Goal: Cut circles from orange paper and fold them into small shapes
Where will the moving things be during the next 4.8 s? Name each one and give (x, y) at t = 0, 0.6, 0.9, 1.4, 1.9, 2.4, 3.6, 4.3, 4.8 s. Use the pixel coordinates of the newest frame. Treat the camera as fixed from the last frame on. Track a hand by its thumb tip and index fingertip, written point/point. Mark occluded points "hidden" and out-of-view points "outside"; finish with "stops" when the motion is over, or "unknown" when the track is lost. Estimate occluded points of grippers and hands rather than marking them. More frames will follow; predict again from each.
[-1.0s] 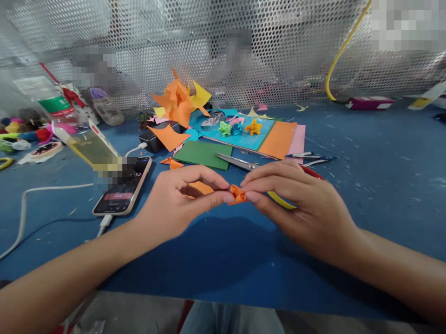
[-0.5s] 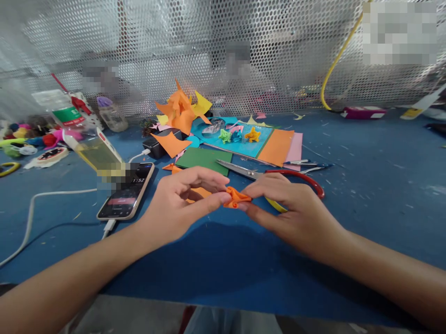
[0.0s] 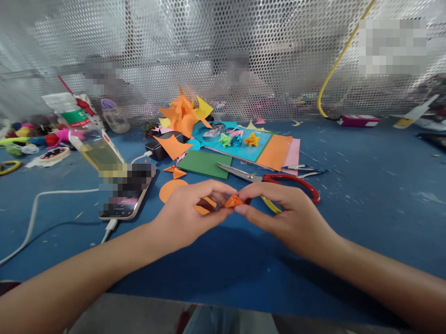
folded orange paper circle: (234, 201) (241, 197) (240, 199) (241, 197) (239, 203) (237, 210) (242, 218) (228, 244) (227, 244)
left hand: (231, 209)/(236, 195) (236, 205)/(232, 194) (236, 200)/(234, 199) (230, 205)/(231, 204) (233, 207)/(232, 212) (234, 204)/(229, 215) (234, 213)/(236, 222) (226, 232)/(224, 237) (223, 235)/(224, 239)
right hand: (237, 207)/(236, 206) (242, 195)/(239, 199) (240, 198)/(238, 198) (239, 196)/(238, 197) (237, 202)/(236, 202) (246, 214)/(234, 217) (238, 205)/(240, 208) (237, 232)/(234, 236) (238, 234)/(234, 237)

